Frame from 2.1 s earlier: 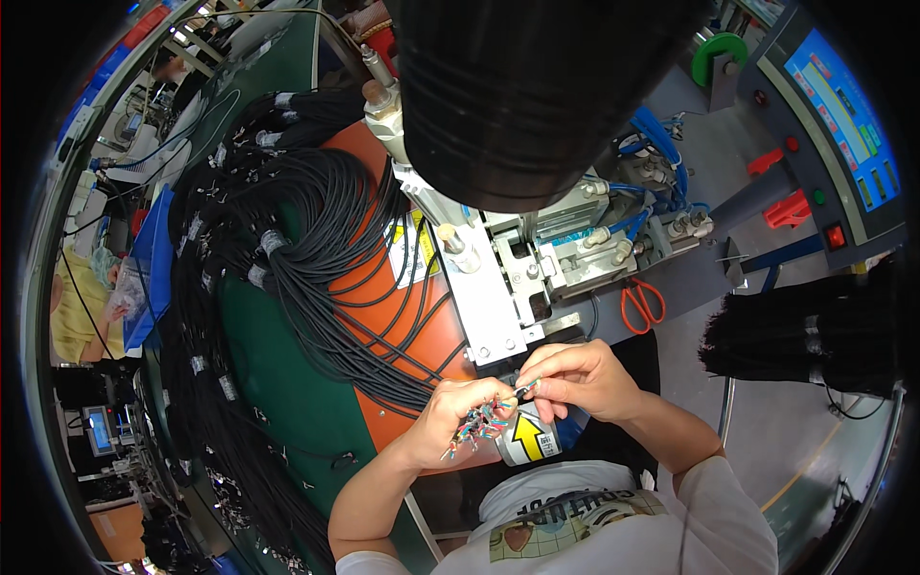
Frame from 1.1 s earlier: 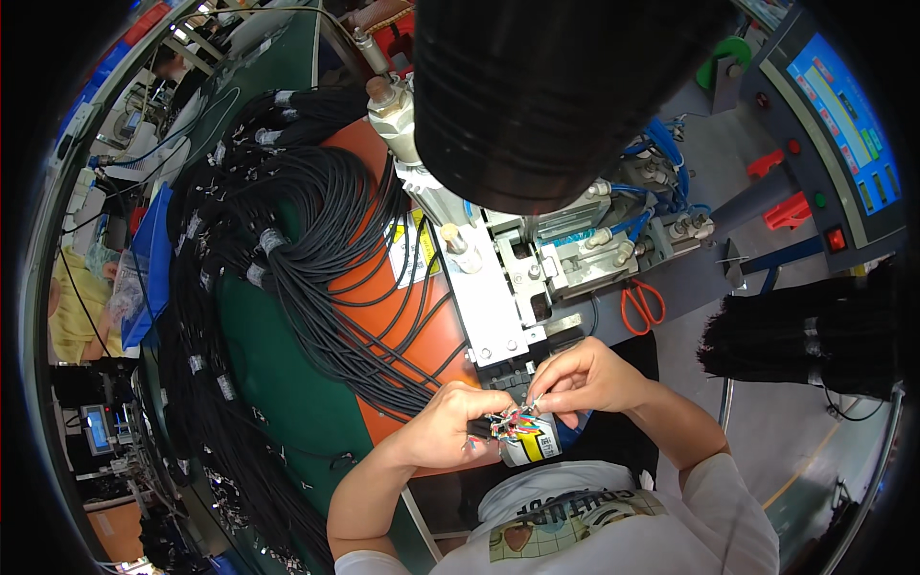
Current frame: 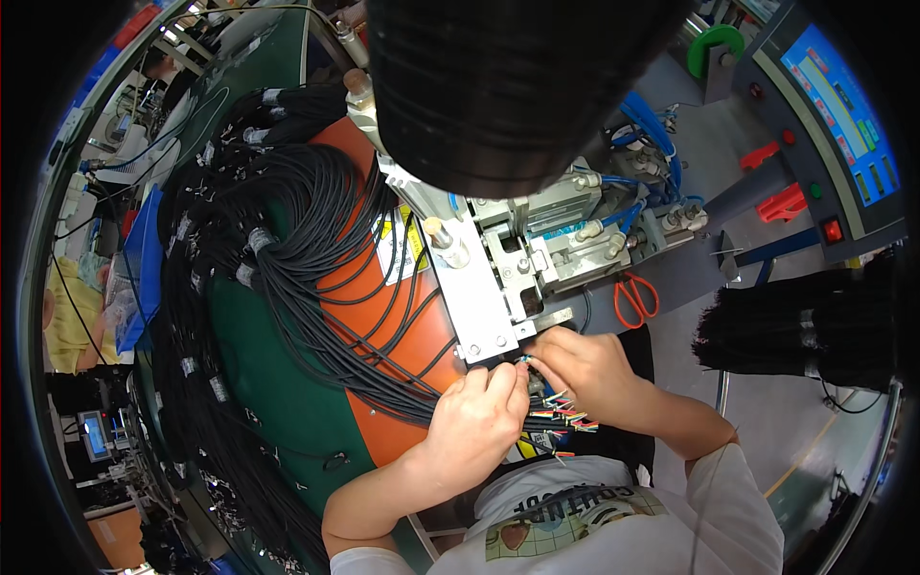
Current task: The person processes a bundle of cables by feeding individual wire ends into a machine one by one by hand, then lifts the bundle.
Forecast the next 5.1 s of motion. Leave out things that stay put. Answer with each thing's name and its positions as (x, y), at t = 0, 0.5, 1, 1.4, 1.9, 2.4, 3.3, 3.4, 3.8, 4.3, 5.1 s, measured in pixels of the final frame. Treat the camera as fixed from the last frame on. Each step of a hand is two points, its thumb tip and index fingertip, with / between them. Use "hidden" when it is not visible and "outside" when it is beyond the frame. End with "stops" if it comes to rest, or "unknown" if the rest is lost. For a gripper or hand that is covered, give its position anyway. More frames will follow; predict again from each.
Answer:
left hand: (510, 408)/(524, 365) (466, 411)/(475, 377) (500, 435)/(510, 394) (508, 414)/(503, 382) (518, 406)/(515, 392) (514, 424)/(511, 400) (495, 411)/(512, 364) (496, 412)/(513, 364) (503, 421)/(523, 369) (503, 408)/(523, 361) (464, 403)/(475, 372)
right hand: (537, 368)/(536, 356) (545, 369)/(543, 356) (537, 382)/(522, 380) (540, 365)/(517, 371) (530, 398)/(514, 374) (540, 380)/(520, 377) (535, 369)/(541, 363) (536, 369)/(542, 364) (535, 373)/(538, 365) (536, 364)/(537, 356) (544, 360)/(544, 349)

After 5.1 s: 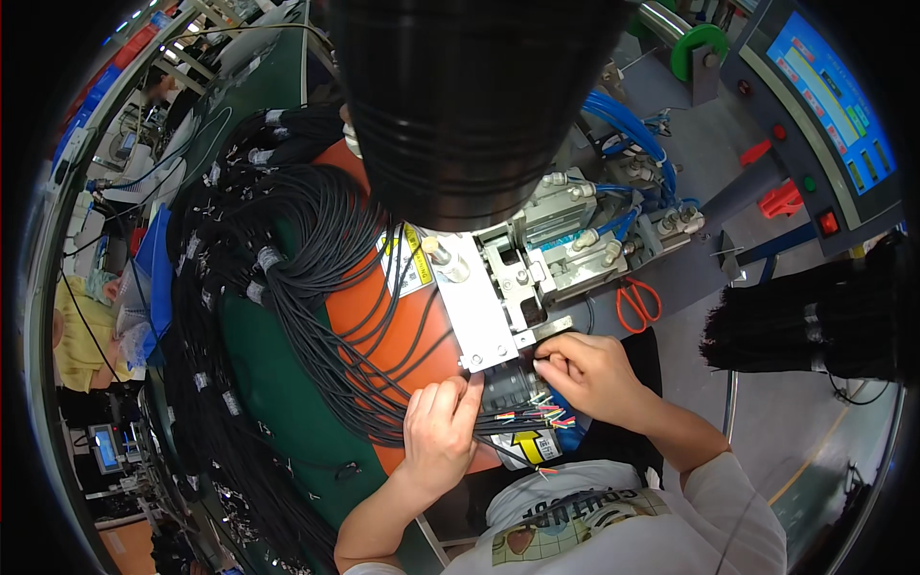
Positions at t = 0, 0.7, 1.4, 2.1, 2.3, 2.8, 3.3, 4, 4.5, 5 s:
left hand: (470, 412)/(480, 381) (520, 415)/(510, 401) (510, 430)/(509, 416) (512, 421)/(518, 385) (503, 438)/(528, 381) (509, 420)/(526, 371) (511, 414)/(523, 375) (471, 408)/(472, 378) (504, 434)/(507, 397) (513, 434)/(506, 393)
right hand: (547, 367)/(547, 356) (544, 384)/(531, 384) (535, 393)/(514, 387) (539, 380)/(546, 372) (542, 381)/(543, 374) (542, 375)/(545, 366) (533, 373)/(533, 359) (542, 385)/(534, 361) (533, 406)/(516, 383) (535, 394)/(522, 385)

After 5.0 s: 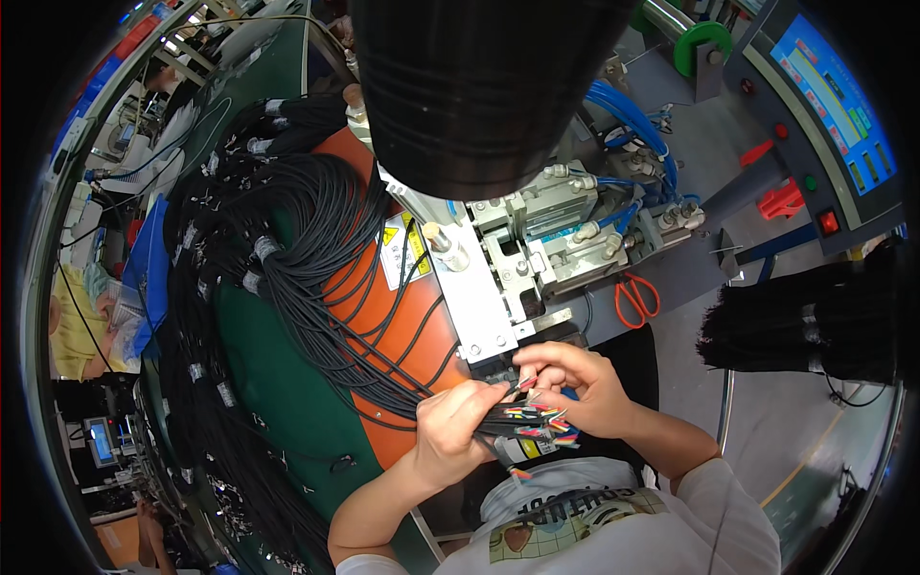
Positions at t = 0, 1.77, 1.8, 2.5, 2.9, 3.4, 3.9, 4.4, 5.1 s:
left hand: (511, 427)/(505, 386) (521, 431)/(512, 411) (521, 433)/(512, 413) (505, 409)/(521, 364) (510, 406)/(523, 365) (461, 411)/(476, 379) (502, 432)/(497, 395) (515, 418)/(516, 393) (509, 424)/(509, 407)
right hand: (534, 388)/(521, 378) (545, 390)/(529, 386) (545, 392)/(529, 387) (541, 370)/(544, 362) (540, 370)/(540, 360) (534, 366)/(535, 356) (546, 378)/(525, 370) (529, 398)/(520, 379) (539, 387)/(522, 383)

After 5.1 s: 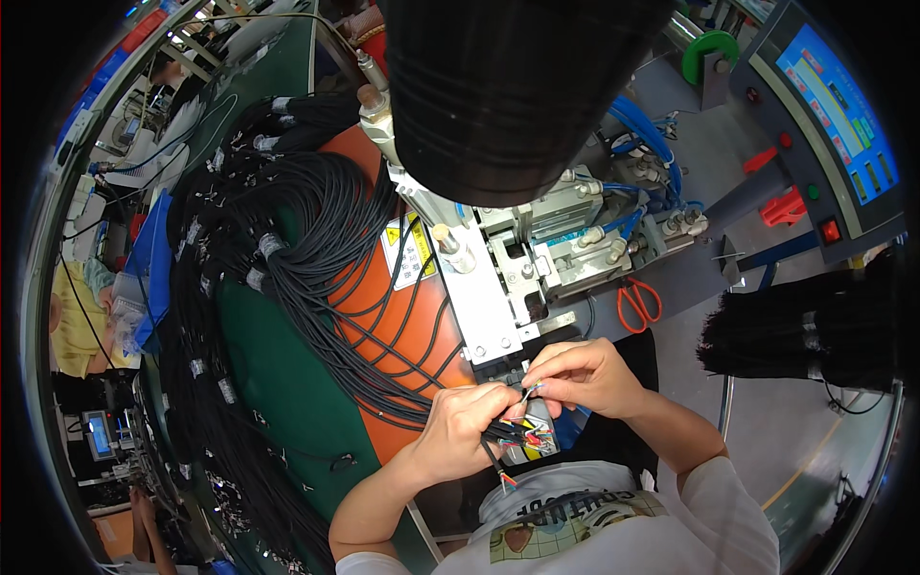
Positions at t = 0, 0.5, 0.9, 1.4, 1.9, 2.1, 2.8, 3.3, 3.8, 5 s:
left hand: (510, 426)/(511, 409) (514, 419)/(509, 408) (509, 434)/(513, 415) (505, 411)/(516, 369) (503, 422)/(522, 370) (505, 416)/(525, 374) (507, 421)/(527, 369) (506, 419)/(527, 366) (466, 409)/(479, 377) (517, 426)/(522, 396)
right hand: (542, 389)/(525, 385) (541, 383)/(526, 378) (545, 390)/(530, 385) (543, 379)/(545, 369) (542, 380)/(543, 367) (542, 381)/(543, 367) (547, 386)/(546, 372) (539, 373)/(540, 364) (543, 376)/(543, 356) (530, 398)/(525, 386)

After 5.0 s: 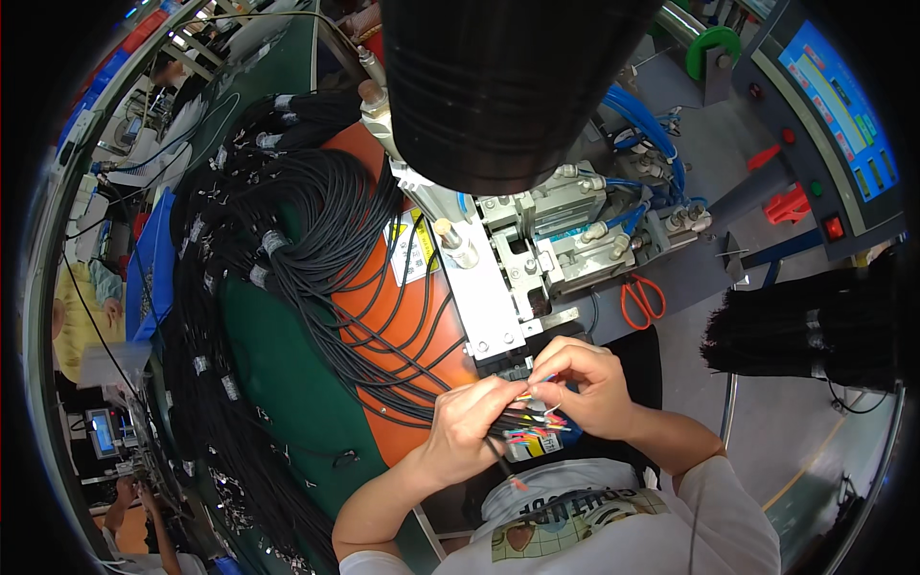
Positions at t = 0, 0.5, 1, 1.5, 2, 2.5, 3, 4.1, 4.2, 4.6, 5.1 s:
left hand: (520, 422)/(525, 391) (518, 420)/(517, 396) (515, 423)/(524, 394) (512, 418)/(535, 372) (517, 402)/(528, 366) (466, 409)/(481, 373) (510, 434)/(505, 391) (510, 406)/(519, 369) (507, 423)/(521, 370) (510, 421)/(533, 368) (515, 404)/(526, 366)
right hand: (532, 394)/(527, 382) (538, 381)/(518, 373) (538, 378)/(541, 372) (545, 372)/(548, 364) (545, 369)/(546, 355) (545, 370)/(548, 352) (529, 404)/(512, 388) (544, 373)/(551, 369) (545, 373)/(551, 367) (549, 375)/(548, 363) (544, 366)/(550, 357)

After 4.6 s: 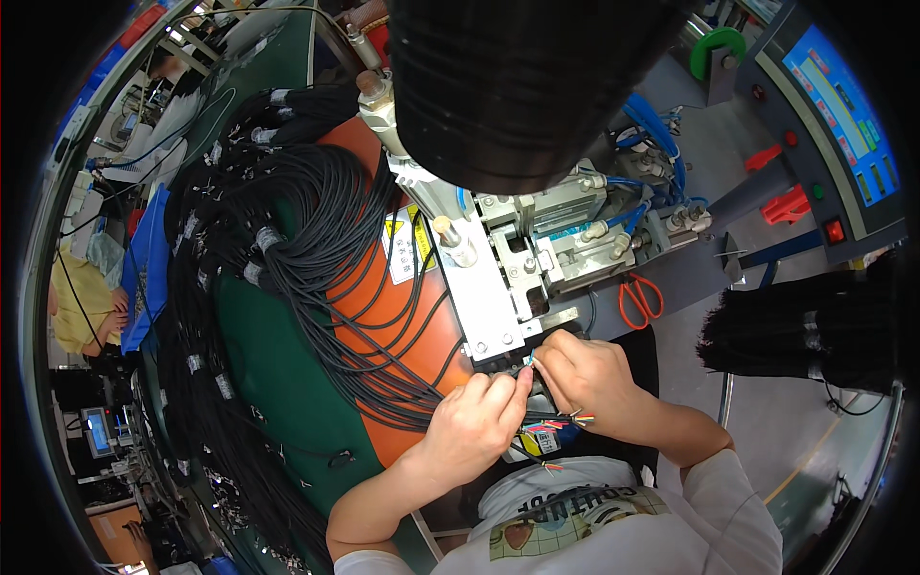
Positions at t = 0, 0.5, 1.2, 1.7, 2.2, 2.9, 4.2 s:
left hand: (507, 422)/(530, 368) (513, 404)/(524, 367) (479, 412)/(483, 379) (490, 417)/(507, 377) (518, 416)/(527, 381) (521, 398)/(518, 389) (511, 408)/(527, 366)
right hand: (547, 375)/(546, 363) (542, 366)/(548, 357) (550, 395)/(532, 363) (535, 385)/(523, 367) (539, 380)/(533, 355) (542, 385)/(524, 377) (542, 369)/(544, 359)

